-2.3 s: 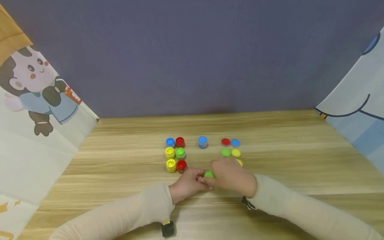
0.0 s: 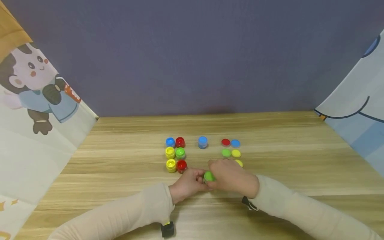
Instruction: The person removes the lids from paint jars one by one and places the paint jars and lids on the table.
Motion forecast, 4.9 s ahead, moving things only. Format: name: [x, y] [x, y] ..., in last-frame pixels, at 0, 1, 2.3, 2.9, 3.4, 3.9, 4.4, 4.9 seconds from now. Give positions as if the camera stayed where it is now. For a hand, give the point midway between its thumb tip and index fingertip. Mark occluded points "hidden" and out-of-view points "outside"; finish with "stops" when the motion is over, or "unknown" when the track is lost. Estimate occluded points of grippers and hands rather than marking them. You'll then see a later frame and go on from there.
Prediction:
green paint jar: [208, 180] [208, 180] [187, 180] [181, 179] stops
green jar lid: [209, 176] [214, 174] [229, 175] stops
left hand: [215, 185] [216, 184] [192, 184] [187, 183] [185, 183] [184, 183] [179, 181] [182, 177]
right hand: [213, 182] [218, 179] [232, 179] [232, 179] [229, 173] [210, 149] [205, 144] [205, 144]

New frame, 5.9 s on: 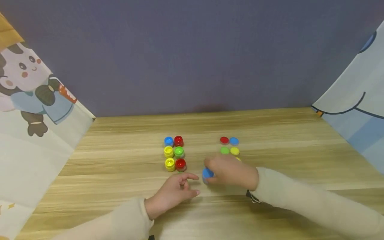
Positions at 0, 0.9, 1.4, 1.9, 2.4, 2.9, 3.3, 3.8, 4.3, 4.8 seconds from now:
blue paint jar: [208, 178] [209, 189] [210, 190] [209, 189] [209, 189] stops
blue jar lid: [208, 173] [211, 186] [211, 187] [210, 185] [209, 185] [209, 184] [210, 186] [210, 188] stops
left hand: [201, 186] [212, 190] [215, 192] stops
right hand: [210, 178] [212, 192] stops

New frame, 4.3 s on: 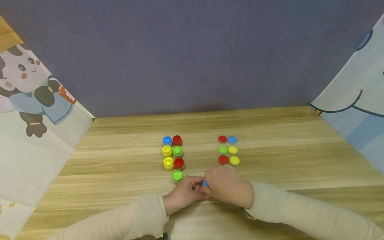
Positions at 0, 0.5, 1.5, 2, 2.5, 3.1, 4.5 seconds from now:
blue jar lid: [206, 185] [208, 187] [208, 186] [207, 184] [207, 185] [215, 178] hidden
right hand: [209, 191] [209, 189] [210, 191] [208, 190] [210, 190] [218, 184] unknown

